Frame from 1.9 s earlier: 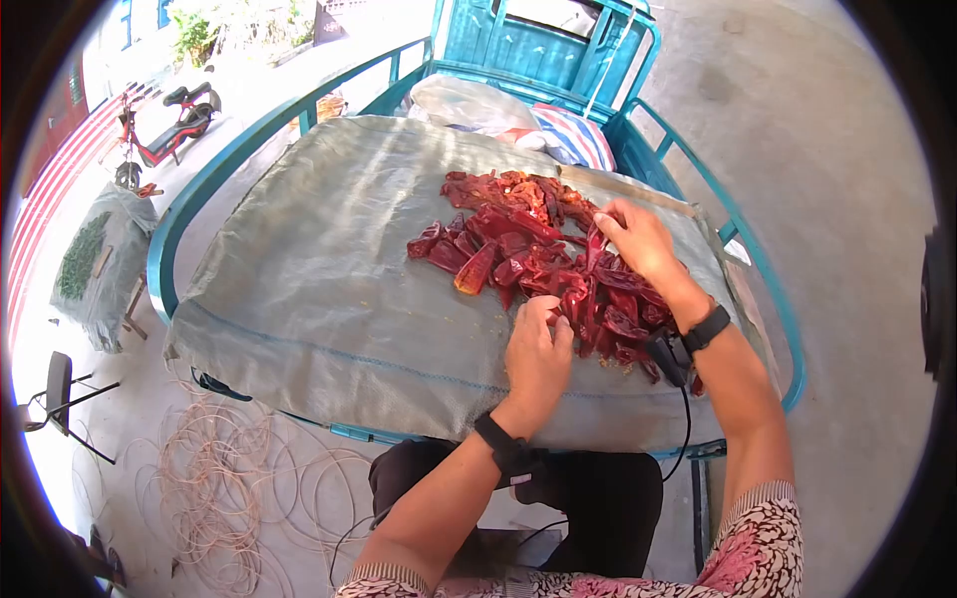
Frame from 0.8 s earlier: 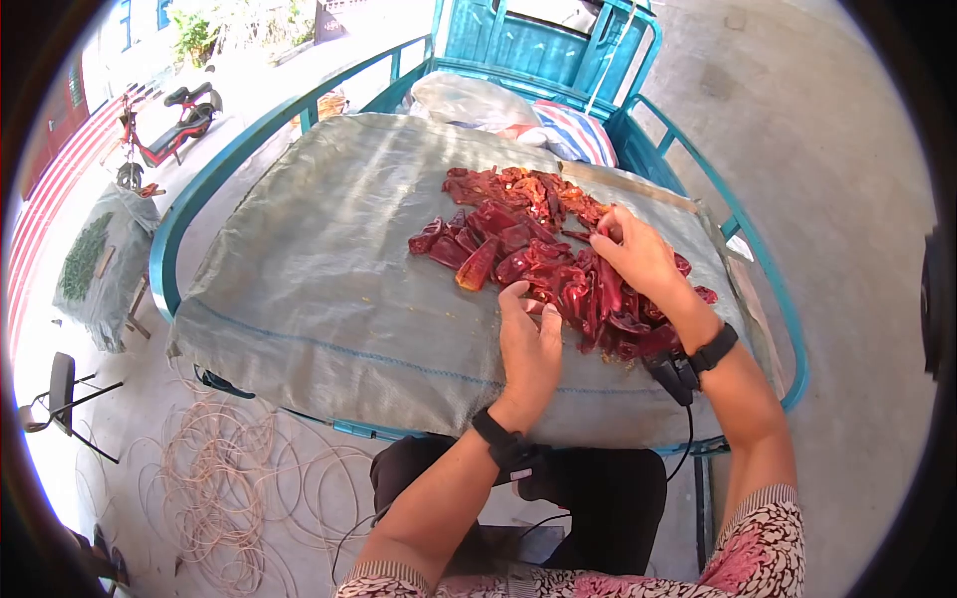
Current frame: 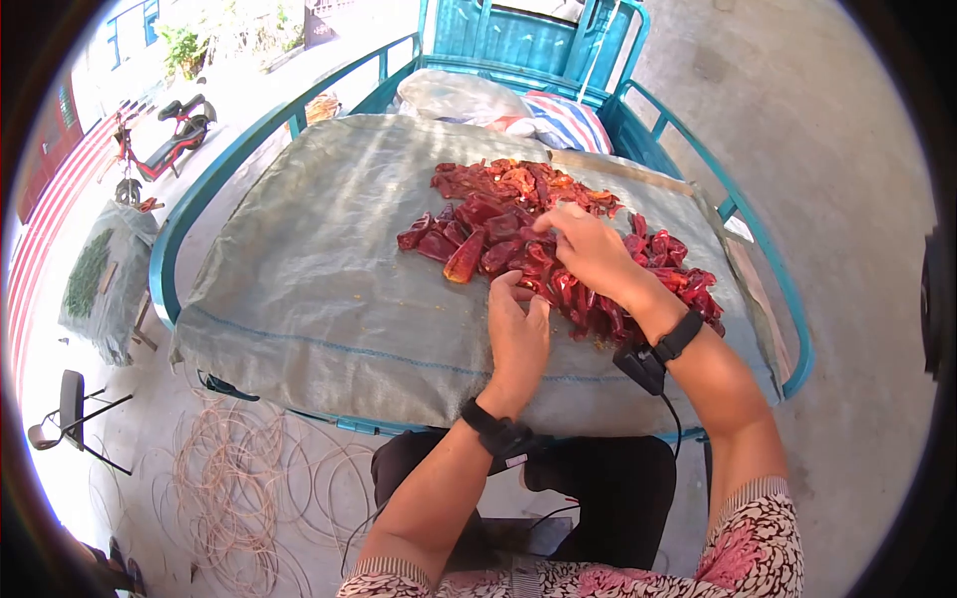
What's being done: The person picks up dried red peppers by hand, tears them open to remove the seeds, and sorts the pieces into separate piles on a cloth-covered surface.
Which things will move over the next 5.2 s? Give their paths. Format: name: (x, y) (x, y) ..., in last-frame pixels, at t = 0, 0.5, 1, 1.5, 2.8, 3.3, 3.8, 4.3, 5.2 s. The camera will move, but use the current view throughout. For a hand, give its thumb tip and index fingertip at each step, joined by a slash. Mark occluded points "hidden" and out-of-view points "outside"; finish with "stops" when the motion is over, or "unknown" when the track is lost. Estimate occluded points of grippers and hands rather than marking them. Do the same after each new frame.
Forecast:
long dark red dried pepper: hidden (572, 246) (572, 246) (541, 255) (537, 271) (519, 246) (488, 282) (501, 264) (494, 251)
left hand: (536, 296)/(517, 273) (547, 281)/(531, 262) (527, 291)/(525, 279) (534, 291)/(523, 280) (507, 263)/(505, 274) (520, 273)/(508, 263) (483, 263)/(477, 256) (475, 263)/(469, 261) (524, 294)/(532, 267)
right hand: (562, 247)/(537, 233) (542, 276)/(551, 258) (593, 279)/(606, 271) (546, 243)/(532, 219) (528, 297)/(526, 259) (551, 266)/(546, 249) (543, 263)/(542, 253) (530, 277)/(530, 249) (567, 239)/(569, 233)

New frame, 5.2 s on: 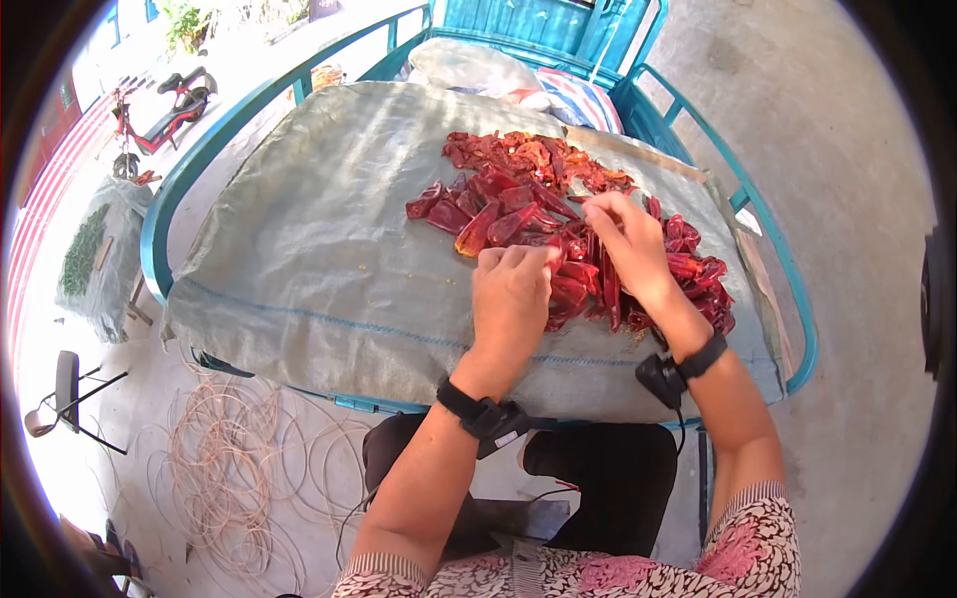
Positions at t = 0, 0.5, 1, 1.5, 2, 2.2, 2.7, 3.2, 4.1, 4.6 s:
dried red pepper with yellow end: (477, 229) (477, 229) (477, 229) (481, 223) (516, 233) (546, 240) hidden hidden hidden hidden
left hand: (542, 271)/(554, 243) (536, 272)/(538, 257) (548, 256)/(537, 233) (481, 255)/(471, 230) (515, 250)/(506, 240) (520, 247)/(513, 234) (493, 261)/(503, 247) (485, 251)/(485, 239) (521, 282)/(520, 253) (506, 296)/(523, 271)
right hand: (589, 215)/(591, 210) (562, 212)/(570, 197) (563, 266)/(576, 253) (583, 225)/(586, 216) (529, 244)/(517, 209) (553, 246)/(550, 219) (608, 253)/(626, 225) (631, 265)/(637, 246) (569, 250)/(576, 212) (514, 217)/(505, 195)

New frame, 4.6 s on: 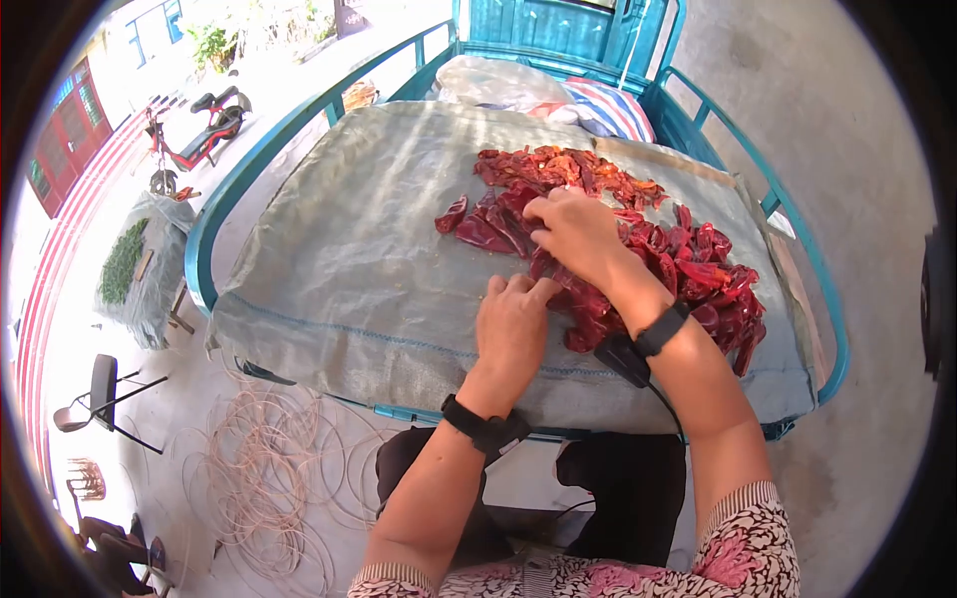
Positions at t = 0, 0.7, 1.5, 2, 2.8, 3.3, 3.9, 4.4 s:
left hand: (535, 311)/(551, 287) (543, 290)/(532, 260) (585, 314)/(555, 254) (559, 283)/(544, 260) (550, 287)/(543, 266) (545, 262)/(539, 240) (540, 267)/(532, 240) (519, 260)/(507, 236)
right hand: (542, 234)/(533, 212) (571, 208)/(573, 201) (562, 214)/(568, 179) (571, 211)/(561, 194) (561, 223)/(560, 204) (570, 259)/(557, 245) (584, 198)/(560, 217) (540, 194)/(543, 199)

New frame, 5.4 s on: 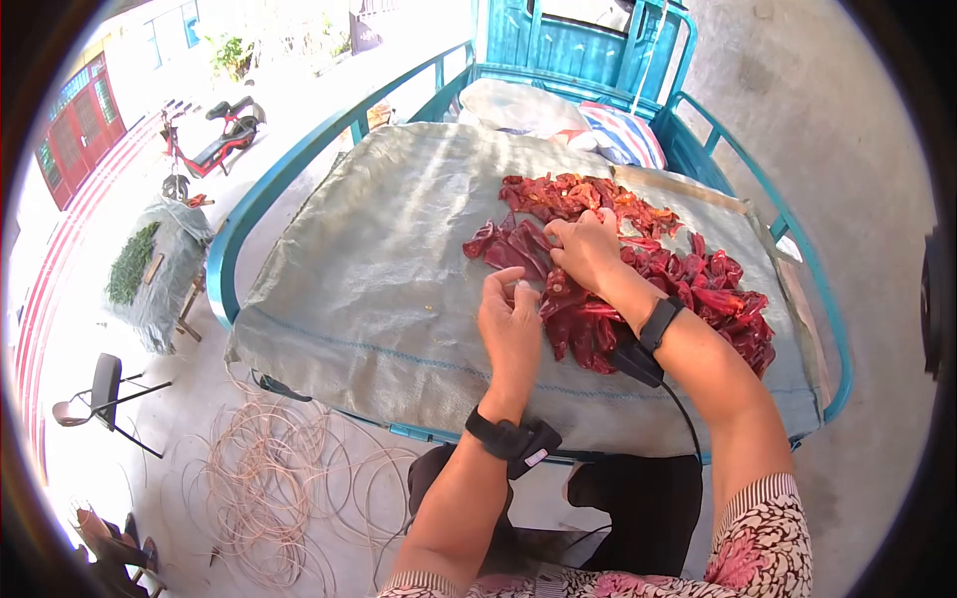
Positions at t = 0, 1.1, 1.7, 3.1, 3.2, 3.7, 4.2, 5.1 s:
broad dark red dried pepper: (505, 256) (505, 256) (522, 266) (546, 288) (551, 295) (551, 295) hidden hidden
small crumpled dried red pepper: (478, 241) (478, 241) (478, 241) (478, 241) (478, 241) (487, 236) (629, 276) hidden
left hand: (524, 282)/(520, 270) (516, 289)/(500, 273) (498, 273)/(488, 265) (518, 281)/(513, 268) (502, 278)/(494, 264) (478, 249)/(467, 233) (631, 274)/(626, 266) (525, 264)/(512, 248)
right hand: (557, 250)/(550, 233) (536, 263)/(551, 253) (557, 264)/(551, 247) (558, 363)/(544, 318) (566, 363)/(560, 329) (717, 274)/(712, 261) (677, 267)/(664, 263) (652, 276)/(650, 261)

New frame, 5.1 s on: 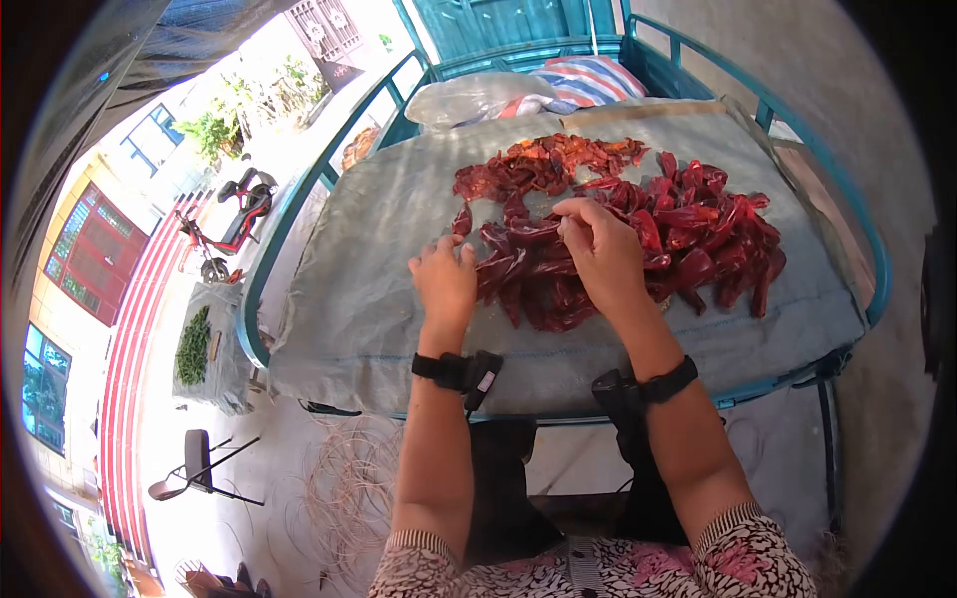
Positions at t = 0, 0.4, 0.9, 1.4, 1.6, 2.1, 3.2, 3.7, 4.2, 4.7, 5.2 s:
slender dried red pepper: hidden hidden hidden hidden hidden (486, 260) (490, 249) (472, 225) (478, 237) stops
left hand: (471, 249)/(459, 238) (470, 236)/(467, 226) (463, 259)/(462, 240) (486, 293)/(477, 261) (477, 267)/(459, 253) (460, 253)/(460, 228) (489, 270)/(472, 257) (469, 257)/(456, 241) (487, 276)/(481, 252) (492, 275)/(489, 258) (468, 268)/(460, 248)
right hand: (566, 222)/(562, 207) (571, 217)/(564, 204) (558, 224)/(549, 211) (564, 238)/(555, 228) (560, 247)/(549, 237) (574, 240)/(564, 230) (558, 238)/(552, 204) (558, 240)/(549, 214) (559, 246)/(551, 225) (519, 259)/(516, 242) (551, 251)/(545, 235)

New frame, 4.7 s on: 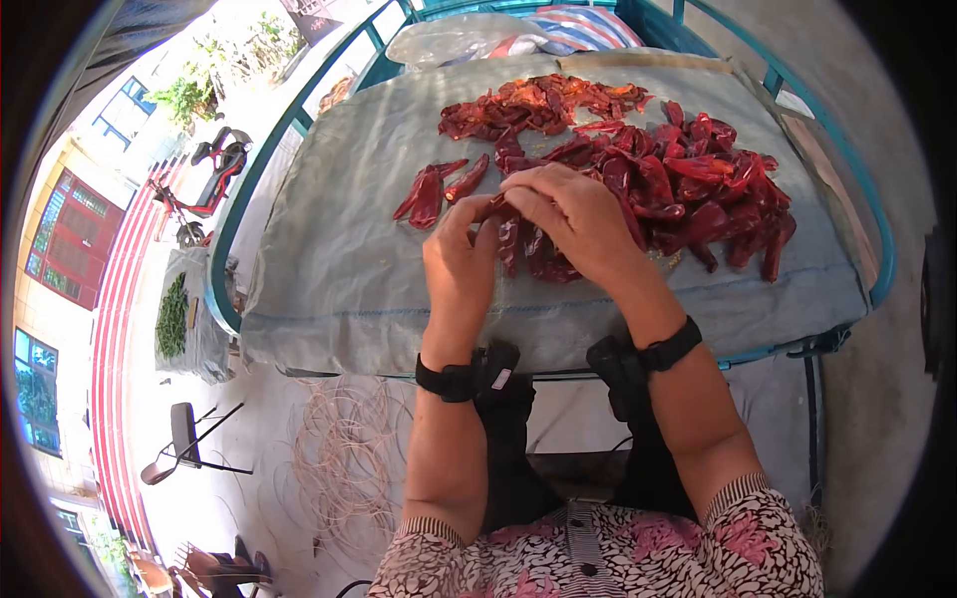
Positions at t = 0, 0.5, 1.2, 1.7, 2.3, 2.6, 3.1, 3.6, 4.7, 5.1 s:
flat maroon dried pepper: hidden (502, 236) (505, 241) (494, 230) (498, 202) (485, 213) hidden hidden hidden hidden
wide red dried pepper: hidden hidden hidden hidden hidden hidden hidden (490, 163) (459, 190) (460, 200)
left hand: (488, 217)/(484, 198) (459, 210)/(450, 188) (420, 203)/(422, 215) (471, 217)/(462, 197) (462, 198)/(461, 186) (451, 212)/(446, 187) (459, 206)/(451, 189) (466, 200)/(450, 190) (472, 201)/(438, 165) (477, 212)/(432, 186)
right hand: (522, 198)/(518, 179) (556, 193)/(549, 174) (506, 233)/(501, 215) (501, 259)/(503, 234) (528, 197)/(521, 185) (530, 161)/(527, 142) (503, 149)/(497, 142) (505, 164)/(499, 151) (467, 177)/(468, 172) (547, 189)/(537, 173)

